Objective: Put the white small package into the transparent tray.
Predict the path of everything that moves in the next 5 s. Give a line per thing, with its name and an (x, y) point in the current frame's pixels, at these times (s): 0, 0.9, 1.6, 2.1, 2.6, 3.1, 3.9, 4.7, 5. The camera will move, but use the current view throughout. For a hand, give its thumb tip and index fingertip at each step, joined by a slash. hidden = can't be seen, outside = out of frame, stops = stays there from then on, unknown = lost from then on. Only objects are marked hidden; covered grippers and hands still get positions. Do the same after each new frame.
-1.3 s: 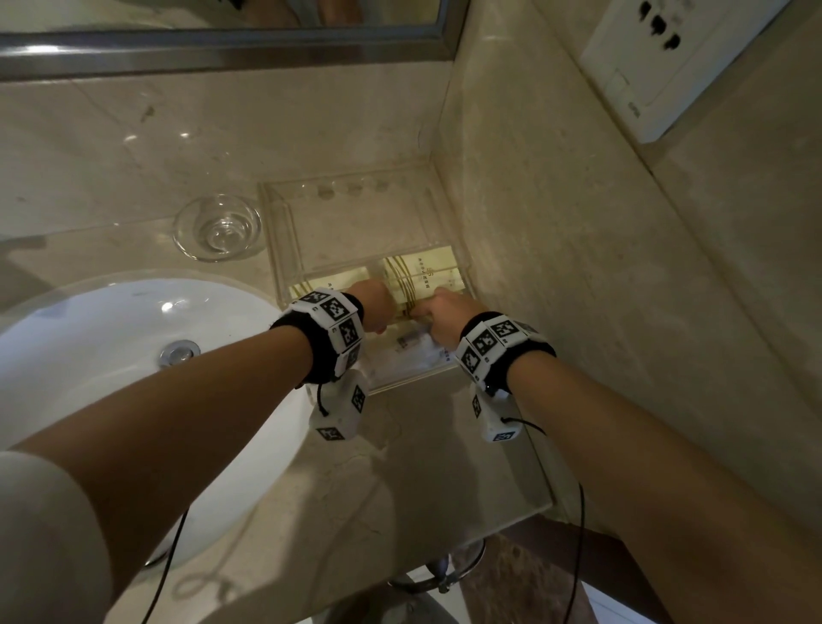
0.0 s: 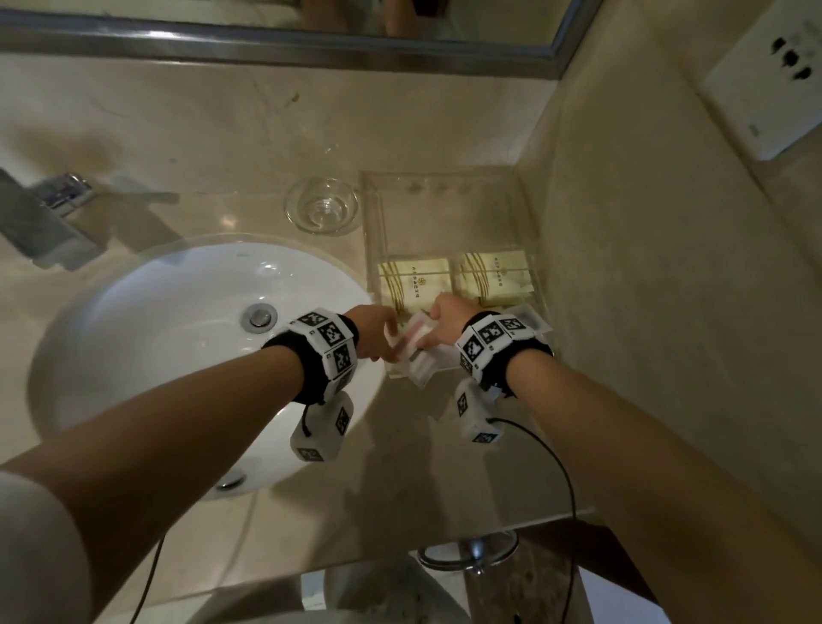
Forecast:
transparent drawer tray: (460, 315) (460, 315) (460, 315) (460, 315) (460, 315) (460, 315) (457, 313) (449, 258) (445, 242)
white packet with pink stripe: (415, 336) (417, 317) hidden hidden hidden (400, 228) stops
translucent white packet with dark item: (528, 319) (528, 319) (500, 325) (496, 316) (487, 310) (488, 314) (486, 241) stops
left hand: (399, 355)/(393, 331) (410, 302)/(400, 289) (448, 330)/(437, 344) (450, 312)/(457, 317) (443, 304)/(444, 308) (419, 285)/(417, 281) (409, 388)/(431, 294) (387, 301)/(415, 257) (382, 281)/(415, 250)
right hand: (416, 344)/(432, 322) (451, 303)/(444, 302) (504, 322)/(497, 310) (500, 303)/(487, 297) (503, 294)/(495, 294) (502, 294)/(507, 293) (462, 384)/(462, 305) (483, 305)/(466, 255) (480, 280)/(467, 245)

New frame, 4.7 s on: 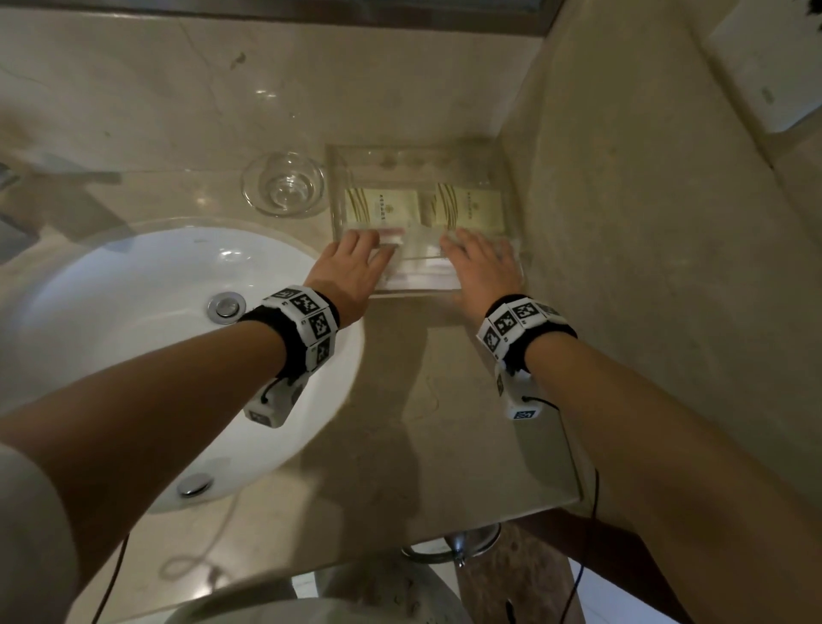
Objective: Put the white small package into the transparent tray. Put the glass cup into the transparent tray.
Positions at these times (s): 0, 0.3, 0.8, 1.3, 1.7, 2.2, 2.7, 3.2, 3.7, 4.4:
transparent drawer tray: (426, 241) (422, 223) (422, 209) (422, 200) stops
small round white package: hidden hidden hidden hidden outside outside (2, 331) (119, 276) (203, 236) (288, 195)
left hand: (358, 291)/(387, 241) (352, 269)/(388, 234) (355, 259)/(387, 226) (315, 229)/(302, 206) (106, 264)/(105, 272) outside outside (149, 281)/(146, 259) (292, 199)/(291, 179) (267, 192)/(250, 192)
right hand: (463, 292)/(444, 237) (459, 265)/(445, 227) (459, 251)/(441, 234) (386, 257)/(418, 218) (219, 199)/(250, 215) (95, 238)/(126, 243) (90, 258)/(127, 258) (225, 214)/(238, 236) (406, 228)/(408, 210) (385, 215)/(395, 207)

